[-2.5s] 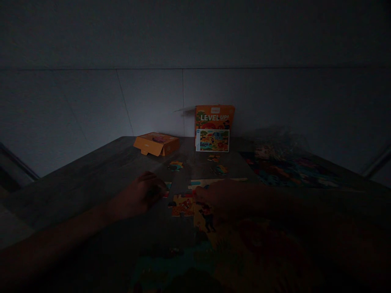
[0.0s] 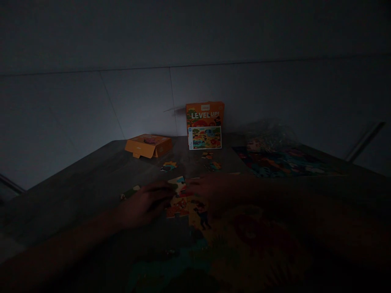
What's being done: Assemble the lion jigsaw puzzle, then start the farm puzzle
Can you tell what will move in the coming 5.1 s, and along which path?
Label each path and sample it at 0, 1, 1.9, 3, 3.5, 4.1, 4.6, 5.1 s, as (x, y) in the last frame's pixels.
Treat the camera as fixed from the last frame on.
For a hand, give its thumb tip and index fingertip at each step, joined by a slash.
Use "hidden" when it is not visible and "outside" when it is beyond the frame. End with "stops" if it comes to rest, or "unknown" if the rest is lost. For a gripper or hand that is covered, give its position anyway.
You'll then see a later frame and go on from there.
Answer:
sky puzzle piece with blue cloud: (178, 185) (175, 186) (173, 187) (177, 183) (200, 183) stops
left hand: (168, 201)/(178, 198) (164, 196)/(171, 199) (165, 200)/(176, 196) (169, 211)/(183, 200) (169, 218)/(188, 198) (172, 225)/(191, 199) (168, 214)/(178, 212) (161, 259)/(180, 234)
right hand: (209, 217)/(184, 197) (211, 221)/(181, 195) (209, 219)/(179, 195) (209, 217)/(187, 194) (203, 210)/(191, 184) (205, 200)/(199, 193) (205, 202)/(200, 186) (208, 189)/(208, 186)

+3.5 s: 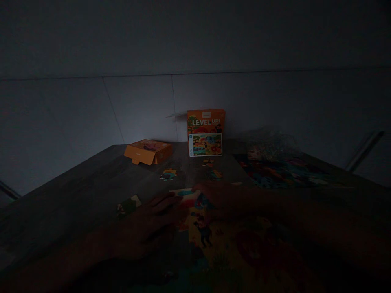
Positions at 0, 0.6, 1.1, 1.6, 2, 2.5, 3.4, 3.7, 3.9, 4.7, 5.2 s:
yellow, teal and gray edge puzzle piece: (214, 174) (214, 174) (214, 174) (214, 174) (214, 174) (215, 175) (166, 220) (177, 227) (170, 235) (166, 239) (165, 238)
left hand: (168, 232)/(189, 210) (171, 239)/(191, 212) (167, 228)/(178, 225) (158, 279)/(179, 250) (165, 267)/(187, 234) (179, 292)/(192, 266) (154, 209)/(164, 211) (171, 230)/(176, 207) (163, 243)/(173, 219) (162, 251)/(158, 233) (163, 248)/(162, 233)
right hand: (203, 224)/(191, 194) (206, 212)/(199, 204) (206, 214)/(201, 196) (209, 199)/(209, 196) (218, 182)/(219, 184) (218, 178)/(210, 172) (166, 224)/(161, 212) (169, 219)/(158, 208) (170, 226)/(157, 216) (171, 239)/(159, 229) (171, 239)/(159, 228)

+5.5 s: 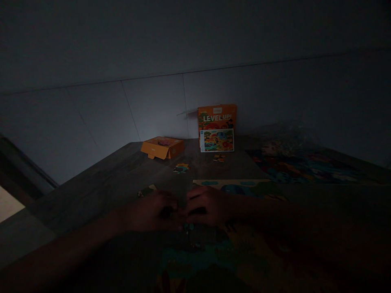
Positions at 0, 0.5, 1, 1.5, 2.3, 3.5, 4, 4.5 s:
green tree corner puzzle piece: (147, 191) (147, 191) (147, 191) (147, 191) (147, 191) (179, 193) (194, 202) (195, 218)
left hand: (181, 229)/(172, 220) (174, 234)/(171, 246) (169, 235)/(185, 245) (165, 235)/(186, 242) (167, 252)/(192, 237) (172, 189)/(172, 190) (177, 234)/(189, 231) (177, 232)/(186, 233)
right hand: (186, 224)/(183, 220) (188, 222)/(193, 222) (196, 205)/(184, 207) (197, 207)/(187, 215) (197, 190)/(194, 183) (191, 193)/(185, 184) (193, 191)/(185, 189) (192, 206)/(183, 198)

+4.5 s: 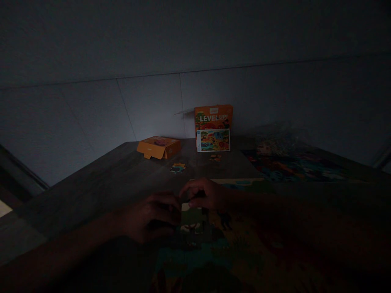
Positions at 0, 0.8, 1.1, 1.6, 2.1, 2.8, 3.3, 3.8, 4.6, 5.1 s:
green tree corner puzzle piece: (191, 217) (179, 185) (177, 184) (183, 187) (185, 187) (184, 187) (190, 184) stops
yellow and teal hippo puzzle piece: (178, 168) (178, 168) (178, 168) (178, 168) (178, 168) (178, 168) (178, 168) (182, 176) (198, 201) (202, 222)
left hand: (173, 232)/(182, 232) (169, 189)/(176, 177) (169, 188)/(174, 173) (172, 194)/(183, 190) (172, 194)/(183, 190) (172, 196)/(184, 191) (173, 179)/(173, 170) unknown
right hand: (188, 206)/(179, 198) (195, 175)/(193, 169) (191, 181)/(184, 174) (190, 194)/(188, 191) (193, 189)/(189, 170) (198, 195)/(190, 185) (198, 194)/(189, 185) (194, 185)/(191, 180) (195, 190)/(201, 189) (200, 213)/(203, 209)

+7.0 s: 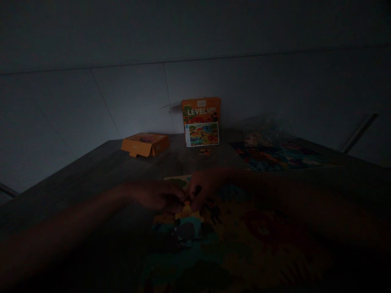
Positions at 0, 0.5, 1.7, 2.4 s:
left hand: (181, 214)/(175, 214) (184, 229)/(176, 219) (179, 223)/(175, 219) (180, 224)/(175, 218)
right hand: (193, 213)/(200, 207) (192, 219)/(200, 210) (192, 220)/(200, 208) (191, 222)/(201, 206)

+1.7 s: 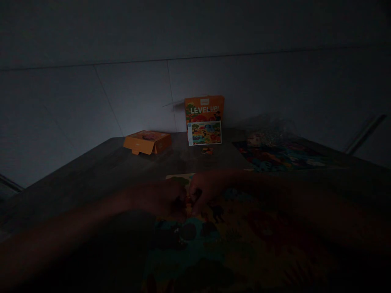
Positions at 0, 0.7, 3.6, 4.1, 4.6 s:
right hand: (194, 219)/(202, 206) (193, 221)/(203, 205) (201, 229)/(208, 213) (198, 162)/(200, 160) (204, 157)/(203, 153)

